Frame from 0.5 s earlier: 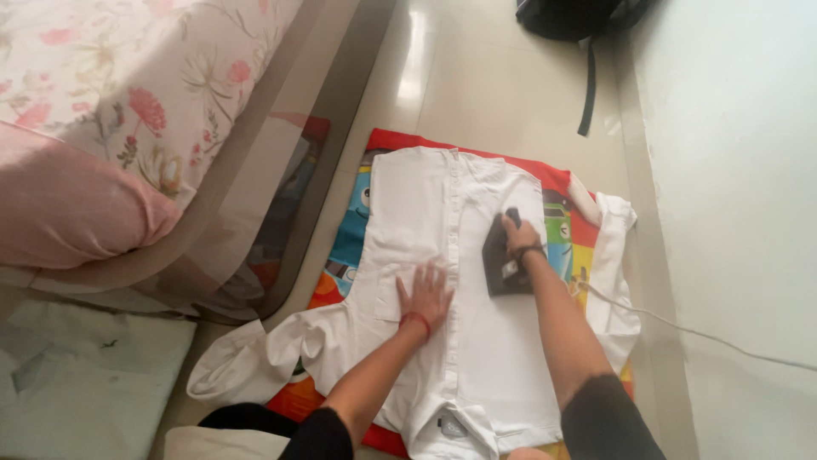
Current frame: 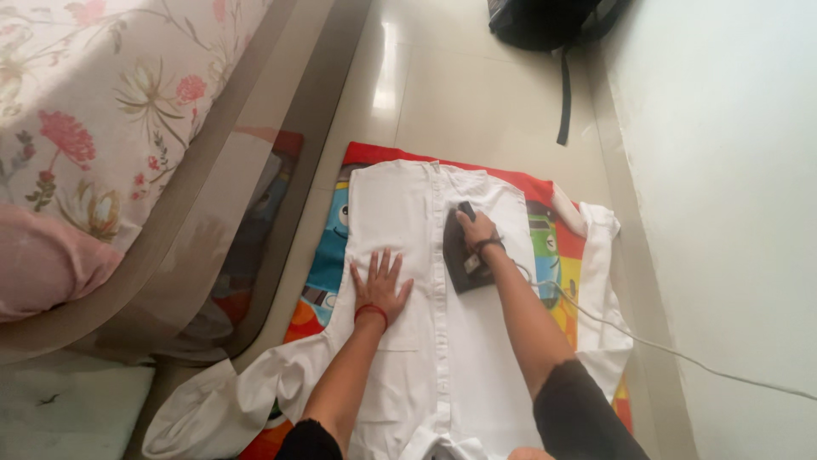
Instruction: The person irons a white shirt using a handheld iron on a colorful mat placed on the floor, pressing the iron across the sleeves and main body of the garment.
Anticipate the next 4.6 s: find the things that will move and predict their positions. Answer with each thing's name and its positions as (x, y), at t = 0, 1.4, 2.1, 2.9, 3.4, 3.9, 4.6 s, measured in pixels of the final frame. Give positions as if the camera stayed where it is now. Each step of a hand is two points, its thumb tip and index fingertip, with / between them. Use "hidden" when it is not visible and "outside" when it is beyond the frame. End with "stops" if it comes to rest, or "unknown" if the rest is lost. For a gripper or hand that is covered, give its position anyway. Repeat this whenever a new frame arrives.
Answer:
black clothes iron: (467, 252) (467, 196) (483, 221) (508, 242) (505, 258) (502, 211) (459, 203)
right hand: (458, 212)/(466, 224) (459, 159)/(472, 166) (470, 187)/(481, 195) (508, 202)/(527, 206) (506, 219)/(522, 226) (500, 175)/(504, 190) (454, 167)/(464, 171)

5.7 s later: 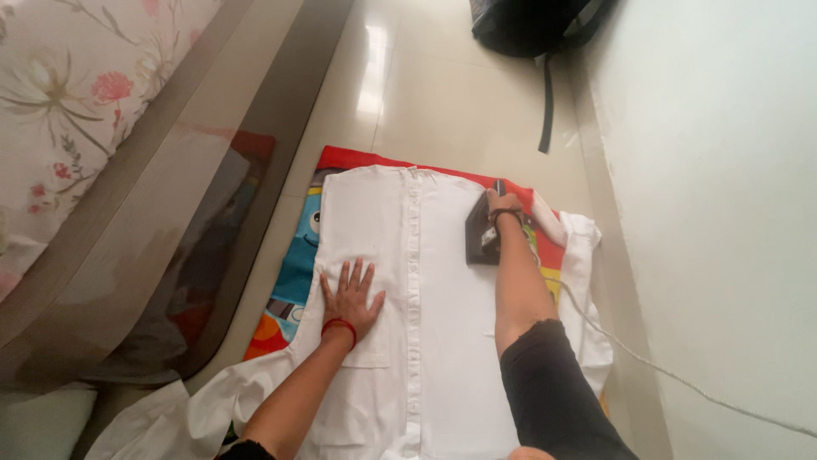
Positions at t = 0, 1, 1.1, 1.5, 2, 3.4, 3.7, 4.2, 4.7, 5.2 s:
black clothes iron: (486, 227) (453, 274) (454, 270) (441, 211) (488, 221) (494, 228) (494, 270) (471, 241) (435, 243) (453, 389)
left hand: (382, 295)/(370, 264) (380, 296)/(369, 265) (381, 295)/(369, 265) (384, 298)/(373, 267) (382, 297)/(371, 266) (385, 295)/(374, 264) (383, 294)/(370, 265) (384, 298)/(372, 267) (383, 295)/(371, 265) (398, 408)/(391, 371)
right hand: (489, 189)/(502, 203) (439, 239)/(451, 255) (441, 235)/(453, 249) (429, 176)/(438, 189) (488, 184)/(500, 195) (496, 192)/(509, 200) (496, 231)/(511, 238) (468, 204)/(476, 220) (425, 208)/(437, 221) (434, 353)/(448, 363)

